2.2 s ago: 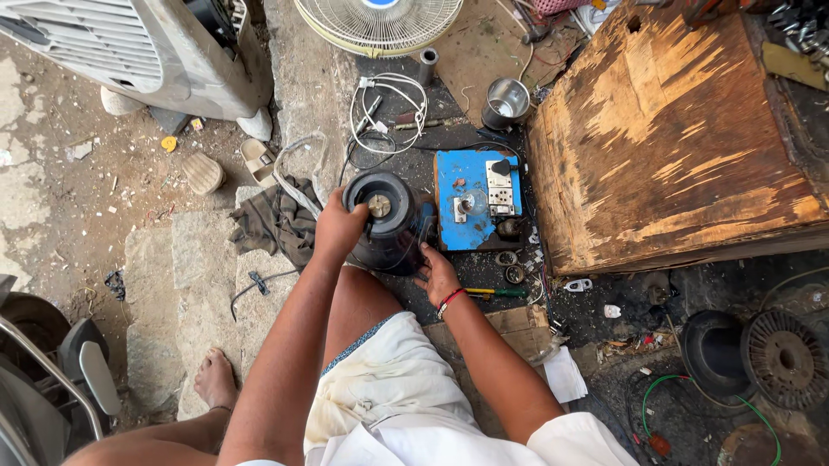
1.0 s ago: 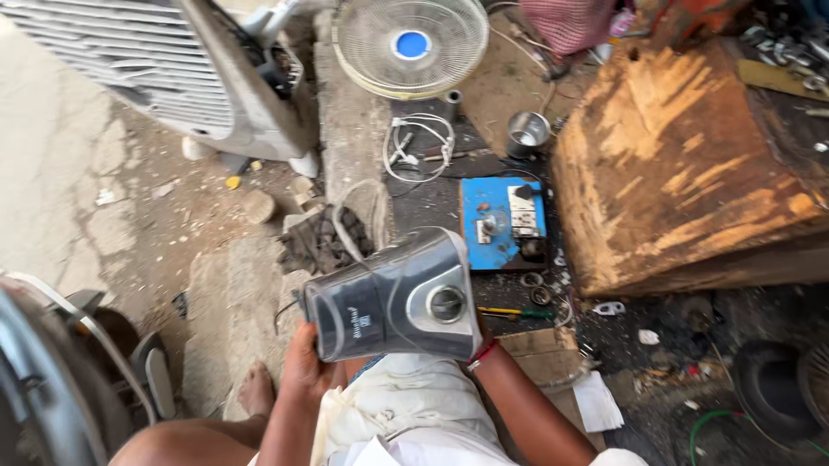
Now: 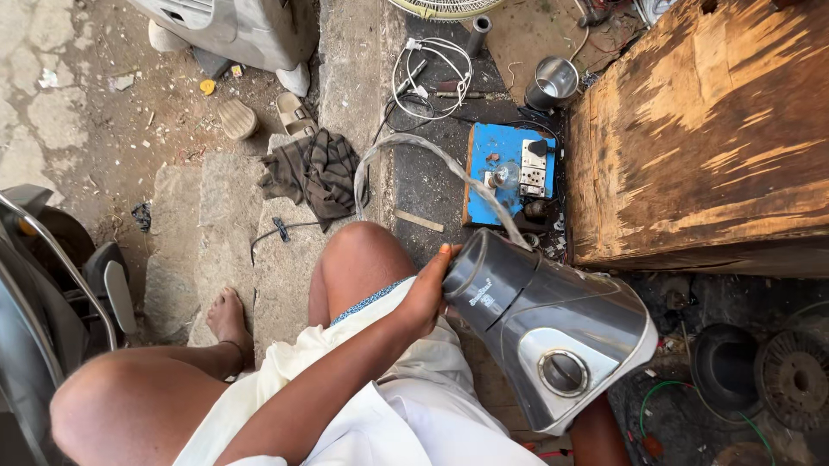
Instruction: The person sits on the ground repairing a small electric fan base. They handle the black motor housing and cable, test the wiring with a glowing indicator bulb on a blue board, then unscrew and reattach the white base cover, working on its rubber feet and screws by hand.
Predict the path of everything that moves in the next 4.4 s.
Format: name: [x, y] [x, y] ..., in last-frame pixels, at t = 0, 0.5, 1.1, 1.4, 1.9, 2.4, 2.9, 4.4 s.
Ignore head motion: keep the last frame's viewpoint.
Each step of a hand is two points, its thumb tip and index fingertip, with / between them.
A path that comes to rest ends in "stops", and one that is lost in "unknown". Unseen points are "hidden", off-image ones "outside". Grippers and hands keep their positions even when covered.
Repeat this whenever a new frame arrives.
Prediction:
black mixer motor housing with white base: [551, 330] [506, 298] [475, 235] [466, 229] [436, 210] [428, 207] stops
left hand: [443, 251]/[467, 253] [420, 225]/[447, 240] [412, 191]/[443, 200] [411, 193]/[440, 201] [363, 184]/[389, 193] [368, 187]/[395, 194] [375, 196]/[370, 191] [395, 230]/[377, 202]
right hand: [604, 342]/[578, 334] [579, 302]/[556, 290] [514, 231]/[509, 221] [504, 224]/[499, 220] [478, 212]/[483, 206] [465, 217]/[479, 207] [473, 233]/[498, 214] [536, 286]/[536, 276]

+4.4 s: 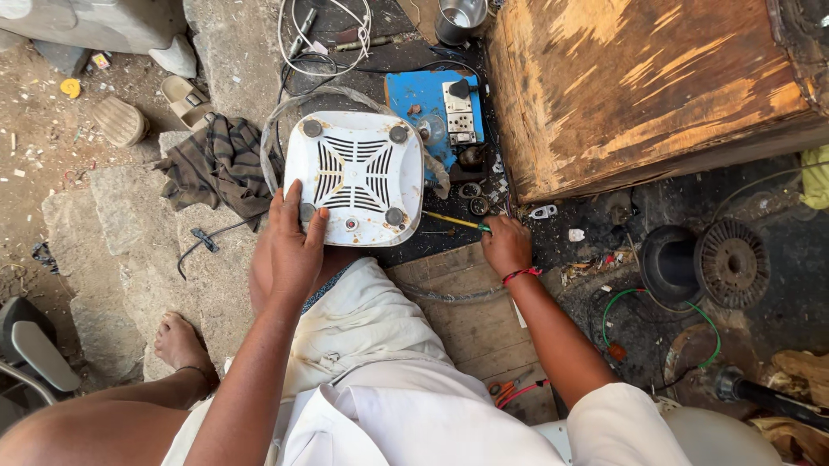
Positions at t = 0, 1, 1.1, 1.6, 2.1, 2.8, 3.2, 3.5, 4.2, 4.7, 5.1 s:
small flat screwdriver: hidden [437, 232] [443, 227] [455, 233] [426, 218] [412, 221] stops
right hand: [485, 230]/[483, 220] [449, 235]/[443, 227] [457, 233]/[453, 226] [466, 242]/[465, 229] [418, 228]/[422, 214] [409, 234]/[411, 221] [411, 234]/[403, 229] [410, 231]/[401, 214] [416, 238]/[409, 223] stops

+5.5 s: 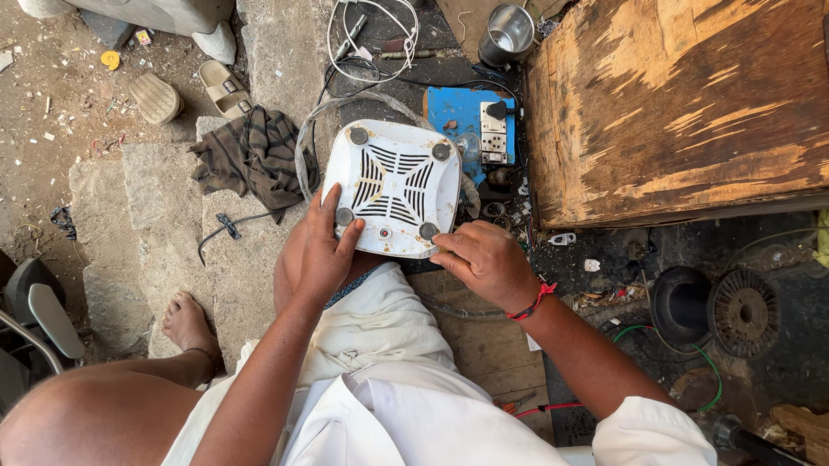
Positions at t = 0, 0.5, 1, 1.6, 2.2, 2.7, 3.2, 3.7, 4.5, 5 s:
small flat screwdriver: [440, 247] [481, 196] [468, 140] [455, 142] [450, 145] [453, 141] [464, 235] [450, 239] [433, 240] [470, 208]
right hand: [436, 258]/[437, 239] [493, 201]/[493, 190] [469, 142]/[471, 130] [454, 147]/[452, 136] [449, 151]/[449, 140] [454, 146]/[452, 136] [462, 243]/[459, 229] [449, 248]/[444, 234] [442, 253]/[433, 236] [468, 217]/[469, 200]

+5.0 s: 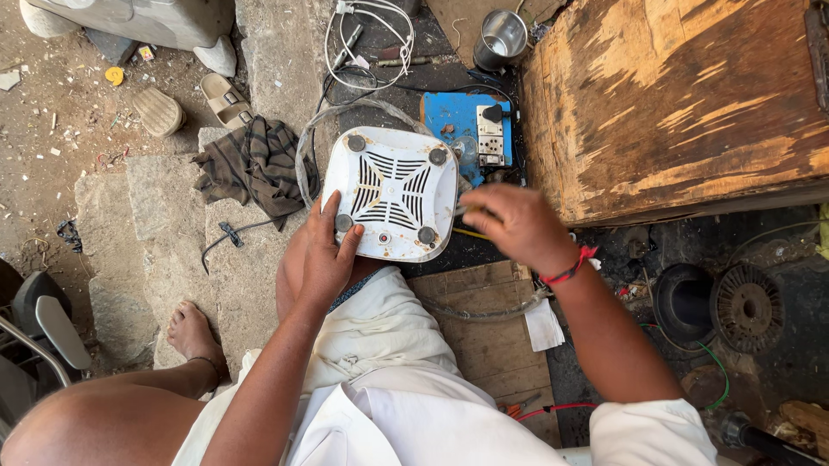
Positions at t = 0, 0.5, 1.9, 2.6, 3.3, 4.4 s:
small flat screwdriver: [466, 210] [461, 146] [446, 146] stops
right hand: [465, 219]/[465, 202] [459, 142]/[468, 132] [446, 153]/[445, 146] [445, 138]/[456, 131] [445, 156]/[453, 149] [450, 153]/[457, 143]

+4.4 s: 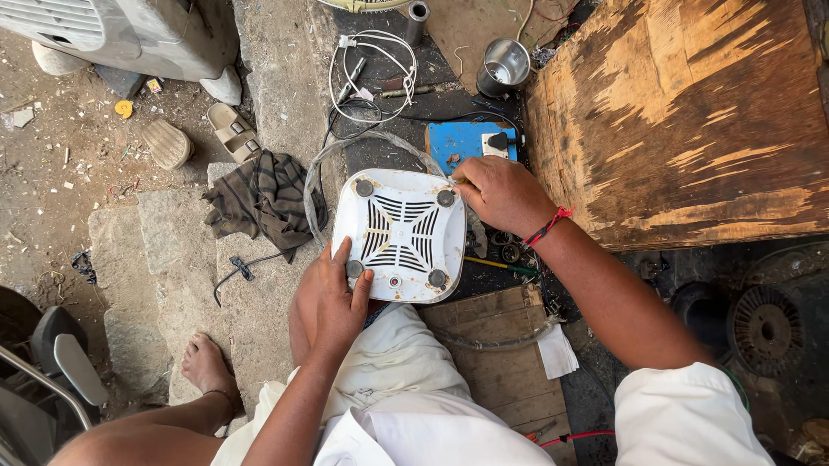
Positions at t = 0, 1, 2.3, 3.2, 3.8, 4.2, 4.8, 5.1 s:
black mixer motor housing with white base: [399, 236] [398, 233] [395, 242] [401, 249] [401, 266] [411, 272] [417, 278] [418, 277]
small flat screwdriver: [456, 183] [456, 183] [469, 199] [460, 204] [478, 233] [485, 236] [483, 248] [477, 245]
left hand: [369, 270]/[345, 238] [367, 269]/[343, 236] [363, 279]/[339, 247] [402, 198]/[384, 176] [396, 220]/[375, 195] [412, 233]/[389, 203] [420, 238]/[395, 209] [420, 238]/[395, 209]
right hand: [456, 189]/[463, 178] [452, 192]/[469, 184] [454, 204]/[457, 196] [459, 208]/[462, 198] [477, 238]/[482, 226] [480, 242]/[486, 228] [483, 253]/[486, 242] [478, 253]/[481, 242]

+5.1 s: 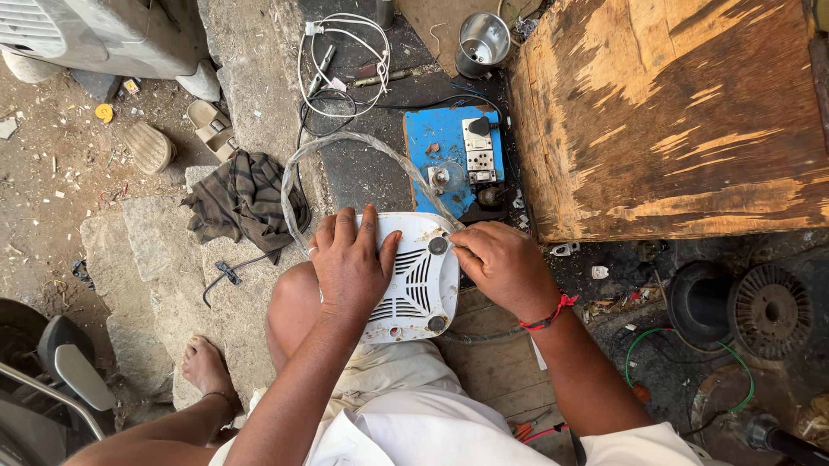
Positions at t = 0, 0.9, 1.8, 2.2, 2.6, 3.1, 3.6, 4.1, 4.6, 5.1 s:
small flat screwdriver: [453, 242] [444, 231] [456, 217] [455, 220] [451, 215] [454, 214] [464, 211] [458, 210] stops
right hand: [455, 250]/[457, 239] [446, 238]/[448, 225] [454, 219]/[467, 219] [451, 227]/[467, 224] [450, 226]/[462, 218] [451, 220]/[461, 208] [459, 211]/[472, 199] [456, 212]/[489, 223] [453, 226]/[485, 222] [461, 228]/[482, 211]

